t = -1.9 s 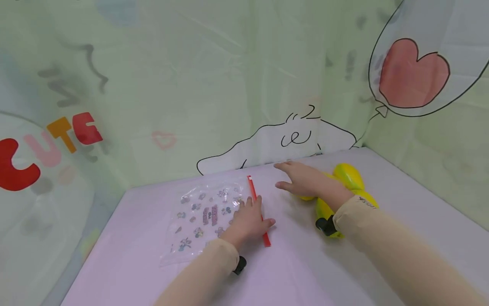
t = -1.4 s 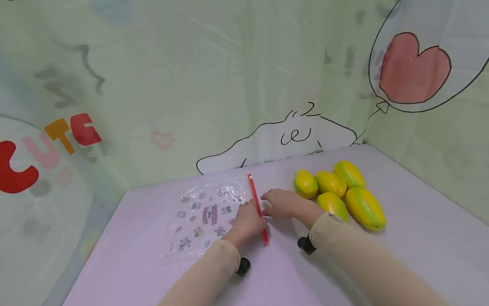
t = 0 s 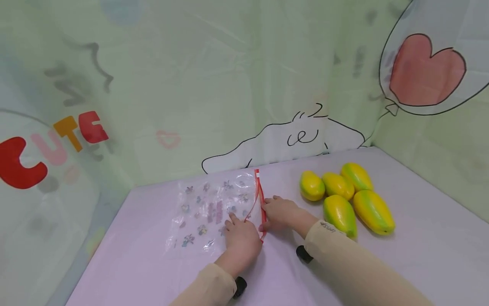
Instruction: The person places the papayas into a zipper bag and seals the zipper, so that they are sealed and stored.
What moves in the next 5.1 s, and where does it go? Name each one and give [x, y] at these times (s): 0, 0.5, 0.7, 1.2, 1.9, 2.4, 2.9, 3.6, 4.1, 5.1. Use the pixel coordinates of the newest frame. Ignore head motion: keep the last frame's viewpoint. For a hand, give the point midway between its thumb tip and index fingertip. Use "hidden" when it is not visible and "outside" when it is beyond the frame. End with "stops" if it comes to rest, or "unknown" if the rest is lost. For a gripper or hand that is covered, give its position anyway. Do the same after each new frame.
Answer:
yellow-green papaya: [374, 212] [374, 212] [374, 212] [374, 212] [374, 212] [374, 212] [371, 214] [381, 204] [350, 177] [268, 196]
right hand: [274, 218] [274, 219] [273, 217] [273, 215] [349, 170] [376, 193] [374, 199] [387, 187] [368, 162] [288, 186]

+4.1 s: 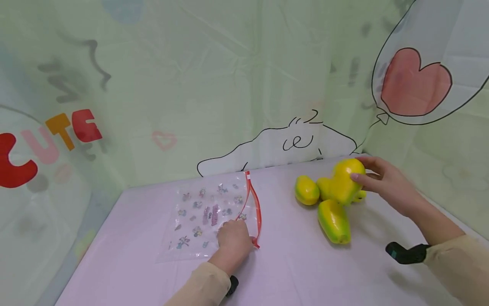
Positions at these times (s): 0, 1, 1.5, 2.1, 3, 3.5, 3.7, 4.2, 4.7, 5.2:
yellow-green papaya: [347, 181] [266, 199] [253, 202] [239, 199] [216, 194] stops
right hand: [361, 167] [284, 189] [275, 196] [263, 196] [247, 194] [260, 200] [277, 195] [326, 182] [335, 203] [347, 209]

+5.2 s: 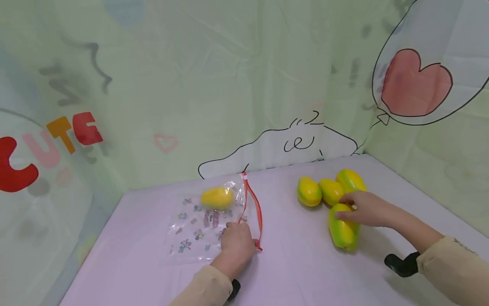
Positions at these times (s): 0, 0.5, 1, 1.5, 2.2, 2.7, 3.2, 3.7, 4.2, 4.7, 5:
yellow-green papaya: [217, 198] [217, 198] [217, 198] [217, 198] [217, 198] [217, 198] [215, 197] [209, 196] [199, 197] [193, 201] [193, 201]
yellow-green papaya: [344, 226] [362, 238] [367, 235] [338, 203] [267, 203] [255, 200] [248, 199] [242, 200] [231, 200] [231, 203] [229, 204]
right hand: [349, 210] [376, 220] [385, 221] [356, 192] [286, 197] [276, 197] [270, 200] [262, 200] [253, 197] stops

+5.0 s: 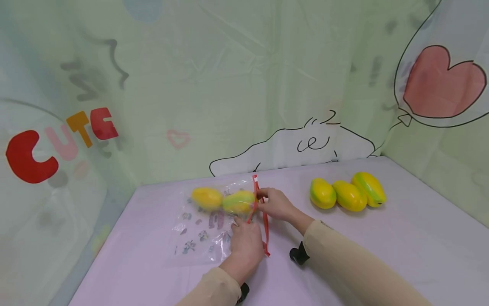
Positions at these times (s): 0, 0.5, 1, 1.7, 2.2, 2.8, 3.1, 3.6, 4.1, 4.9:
yellow-green papaya: [369, 190] [369, 190] [369, 190] [369, 190] [369, 190] [372, 189] [377, 189] [394, 170] [331, 181] [265, 214]
right hand: [265, 200] [263, 197] [267, 198] [338, 177] [377, 163] [371, 176] [384, 175] [411, 155] [340, 165] [285, 210]

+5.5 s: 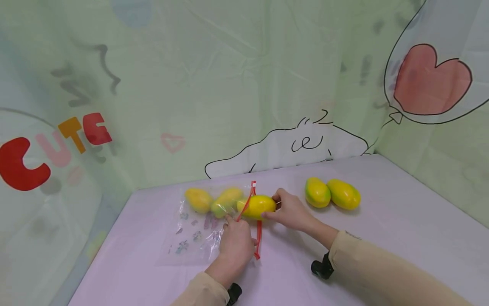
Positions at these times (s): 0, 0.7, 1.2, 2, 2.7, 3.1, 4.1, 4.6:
clear zipper bag with red zip: [211, 223] [210, 222] [213, 215] [209, 220] [201, 221] stops
yellow-green papaya: [199, 200] [199, 200] [201, 191] [194, 198] [186, 201] stops
yellow-green papaya: [227, 202] [226, 204] [225, 193] [216, 203] [205, 205] stops
yellow-green papaya: [257, 207] [246, 215] [237, 205] [220, 220] [212, 218] stops
yellow-green papaya: [344, 195] [344, 195] [344, 195] [344, 195] [344, 195] [344, 195] [344, 193] [348, 172]
left hand: [260, 234] [258, 230] [254, 228] [259, 220] [251, 223] stops
right hand: [279, 209] [266, 215] [262, 210] [251, 211] [269, 202] [330, 169] [360, 190] [365, 168]

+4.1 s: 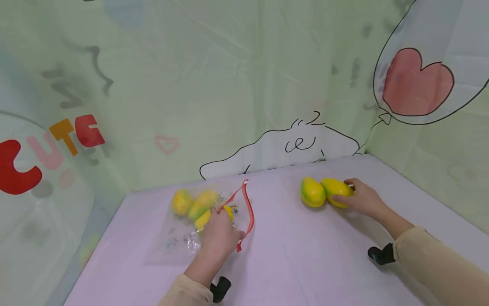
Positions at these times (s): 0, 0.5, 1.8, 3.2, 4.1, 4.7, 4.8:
yellow-green papaya: [208, 218] [208, 218] [203, 223] [198, 226] [189, 235] stops
yellow-green papaya: [337, 192] [340, 172] [245, 208] [250, 210] [238, 224] stops
right hand: [352, 189] [356, 168] [264, 205] [270, 207] [251, 224] [274, 202] [289, 191]

